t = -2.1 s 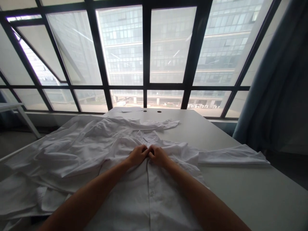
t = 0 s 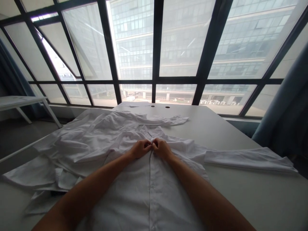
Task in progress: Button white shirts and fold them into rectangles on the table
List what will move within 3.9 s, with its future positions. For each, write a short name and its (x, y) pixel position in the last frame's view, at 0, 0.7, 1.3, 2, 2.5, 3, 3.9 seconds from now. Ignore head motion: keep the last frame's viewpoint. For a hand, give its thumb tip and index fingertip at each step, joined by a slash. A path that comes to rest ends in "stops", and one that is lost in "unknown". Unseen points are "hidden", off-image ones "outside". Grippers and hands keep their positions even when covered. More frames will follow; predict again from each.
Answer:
white button-up shirt: (151, 175) (152, 178) (152, 190) (150, 187) stops
left hand: (152, 146)/(152, 146) (150, 149)/(152, 149) (148, 161)/(150, 162) (154, 157)/(148, 161) (156, 158)/(149, 161) (154, 158)/(148, 163) (153, 156)/(149, 163)
right hand: (153, 144)/(152, 144) (153, 149)/(153, 148) (154, 160)/(154, 166) (152, 156)/(152, 159) stops

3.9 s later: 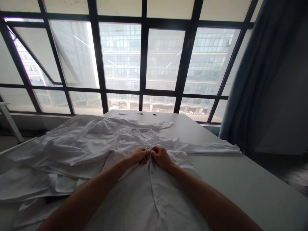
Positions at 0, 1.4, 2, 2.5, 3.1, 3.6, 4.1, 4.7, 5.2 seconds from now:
white button-up shirt: (151, 178) (151, 179) (151, 181) (155, 182) (156, 178) (154, 171) (156, 174) (157, 179) (157, 178)
left hand: (152, 151)/(149, 156) (155, 151)/(150, 157) (149, 157)/(149, 153) (149, 175)/(150, 163) (125, 147)/(124, 145) (141, 139)/(143, 134) (144, 141)/(145, 141) (150, 146)/(151, 149) (147, 148)/(147, 147)
right hand: (151, 151)/(150, 153) (150, 154)/(151, 156) (159, 150)/(158, 147) (197, 148)/(200, 149) (165, 145)/(165, 142) (157, 140)/(153, 134) (162, 141)/(160, 145) (161, 142)/(159, 135) (154, 143)/(155, 143)

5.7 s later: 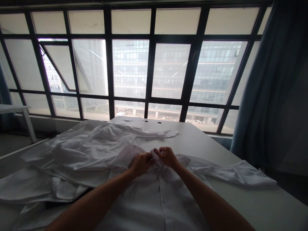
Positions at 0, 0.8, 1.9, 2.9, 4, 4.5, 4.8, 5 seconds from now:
left hand: (154, 160)/(151, 161) (148, 163)/(155, 153) (155, 155)/(155, 149) (149, 155)/(152, 154) (157, 163)/(159, 161) (159, 166)/(157, 166) (157, 164)/(156, 163) (156, 164)/(155, 163)
right hand: (154, 149)/(161, 157) (163, 148)/(163, 147) (166, 153)/(161, 144) (165, 159)/(160, 156) (162, 156)/(162, 151) unknown

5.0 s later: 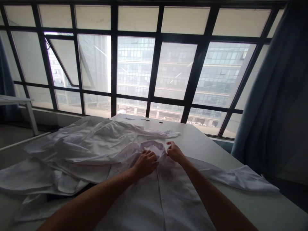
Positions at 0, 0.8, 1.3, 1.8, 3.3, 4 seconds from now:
white button-up shirt: (160, 192) (159, 192) (158, 189) (160, 183) (161, 189) (160, 173)
left hand: (157, 163)/(156, 163) (157, 160)/(158, 156) (140, 148)/(140, 144) (127, 137)/(126, 138) (139, 166)/(139, 158) (141, 173)/(139, 162)

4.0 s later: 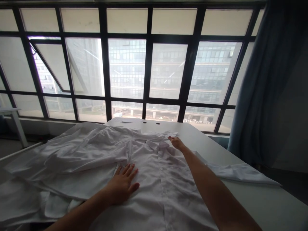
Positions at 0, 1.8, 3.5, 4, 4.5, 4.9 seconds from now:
white button-up shirt: (161, 181) (164, 197) (163, 211) (166, 224) outside (165, 229)
left hand: (140, 183)/(138, 170) (144, 201)/(141, 175) unknown

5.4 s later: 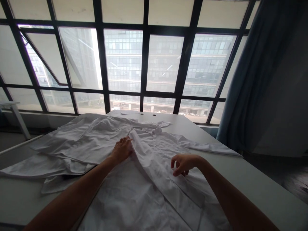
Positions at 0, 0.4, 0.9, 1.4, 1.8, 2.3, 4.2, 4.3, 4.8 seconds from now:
white button-up shirt: (153, 173) (153, 174) (154, 175) (155, 169) (156, 162) (156, 166) (153, 164) (153, 166) (151, 175)
left hand: (130, 150)/(133, 140) (126, 146)/(127, 140) (121, 144)/(124, 144) (125, 141)/(125, 142) (133, 130)/(131, 129) (141, 137)/(137, 131) (136, 146)/(134, 141) (136, 146)/(134, 140) (135, 147)/(134, 137)
right hand: (173, 178)/(174, 170) (182, 176)/(180, 167) (182, 175)/(180, 168) (185, 176)/(183, 170) (191, 183)/(187, 173) (173, 163)/(169, 153) (204, 131)/(204, 131) (195, 128)/(194, 127) (170, 156)/(167, 152)

